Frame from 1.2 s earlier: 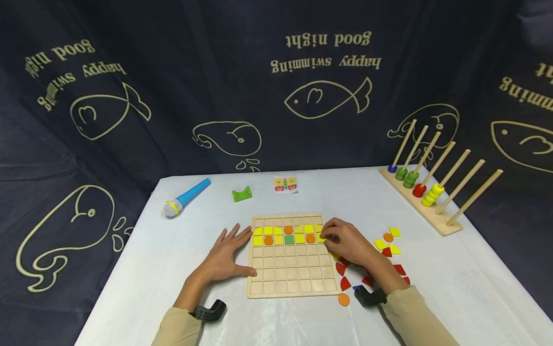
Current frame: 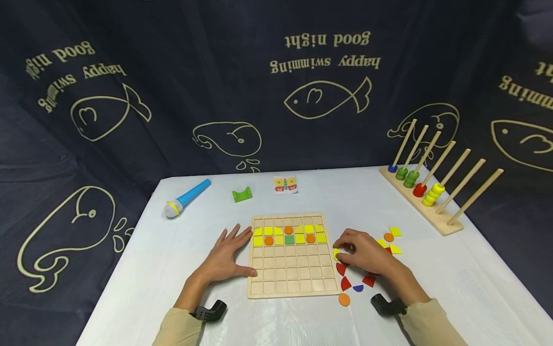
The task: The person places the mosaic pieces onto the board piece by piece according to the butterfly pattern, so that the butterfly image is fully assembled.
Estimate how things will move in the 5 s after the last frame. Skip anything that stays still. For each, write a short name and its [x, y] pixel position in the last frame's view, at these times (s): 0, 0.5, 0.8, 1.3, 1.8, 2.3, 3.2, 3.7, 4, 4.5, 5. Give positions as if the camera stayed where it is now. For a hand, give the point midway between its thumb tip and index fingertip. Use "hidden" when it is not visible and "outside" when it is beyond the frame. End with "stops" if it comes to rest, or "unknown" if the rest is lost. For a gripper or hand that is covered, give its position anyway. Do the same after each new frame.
yellow quarter-circle tile: [337, 255] [338, 254] [339, 252] [320, 249] [295, 249] [275, 251] [258, 251] stops
right hand: [336, 254] [337, 257] [338, 256] [322, 253] [297, 253] [276, 253] [261, 254] [277, 253] [296, 248] [328, 246] [360, 247]

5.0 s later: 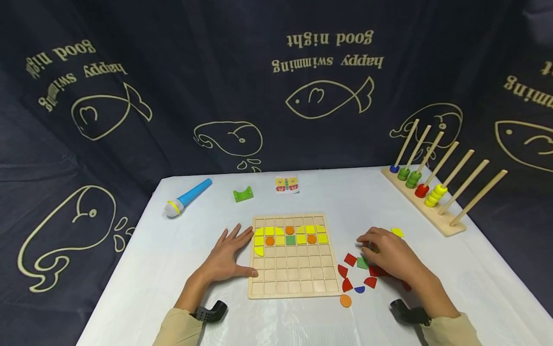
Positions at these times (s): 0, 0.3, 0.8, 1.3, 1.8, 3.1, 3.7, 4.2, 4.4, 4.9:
yellow square tile: [377, 253] [376, 253] [378, 254] [363, 251] [335, 248] [286, 249] [270, 251] stops
right hand: [361, 248] [374, 255] [377, 256] [363, 253] [335, 251] [286, 251] [270, 252] [273, 253] [280, 252] [311, 246]

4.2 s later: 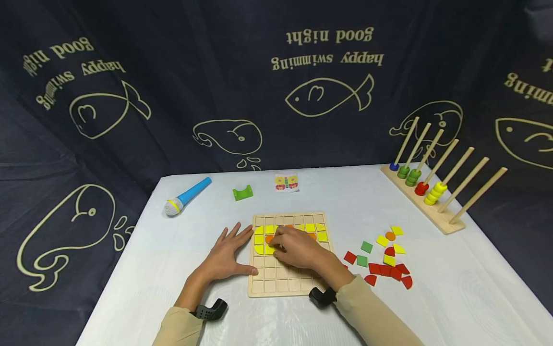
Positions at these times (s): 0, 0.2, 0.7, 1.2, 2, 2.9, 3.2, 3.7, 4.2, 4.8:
yellow square tile: [382, 241] [382, 241] [382, 241] [382, 241] [382, 242] [360, 241] [345, 243] [324, 245] [312, 246] [295, 249]
right hand: [273, 251] [279, 250] [310, 245] [346, 242] [383, 245] [361, 243] [344, 246] [325, 247] [313, 247] [296, 250]

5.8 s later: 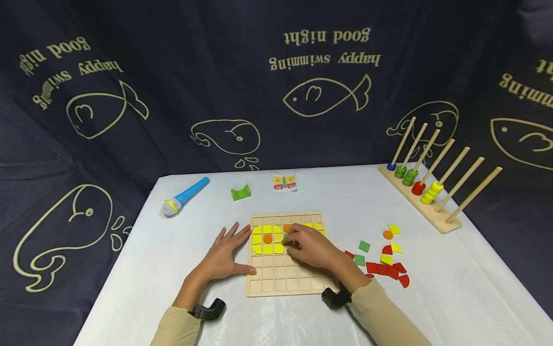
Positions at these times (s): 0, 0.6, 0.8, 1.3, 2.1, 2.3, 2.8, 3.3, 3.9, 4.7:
green square tile: [364, 246] [364, 246] [364, 246] [364, 246] [360, 246] [352, 246] [330, 245] [311, 247] [291, 247] [289, 248]
right hand: [286, 248] [320, 246] [333, 245] [361, 248] [361, 248] [354, 248] [329, 248] [310, 248] [292, 248] [293, 249]

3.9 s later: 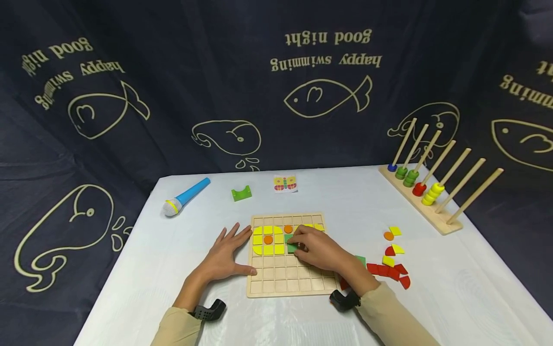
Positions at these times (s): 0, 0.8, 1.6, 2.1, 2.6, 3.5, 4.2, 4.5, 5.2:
yellow square tile: [395, 231] [395, 231] [395, 231] [395, 231] [395, 232] [390, 236] [378, 235] [362, 235] [330, 240]
right hand: [292, 249] [293, 250] [334, 244] [378, 235] [396, 234] [392, 239] [380, 237] [364, 237] [332, 241]

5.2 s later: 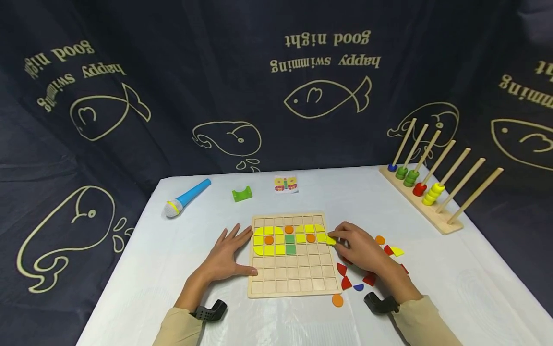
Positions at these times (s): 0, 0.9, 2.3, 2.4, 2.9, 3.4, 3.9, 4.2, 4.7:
yellow square tile: [331, 240] [302, 248] stops
yellow square tile: [388, 261] [388, 261] hidden hidden [390, 261] [389, 260] [364, 252] [345, 248] [324, 249]
right hand: [333, 241] [304, 250] [361, 247] [367, 249] [386, 264] [387, 264] [363, 255] [344, 252] [324, 251]

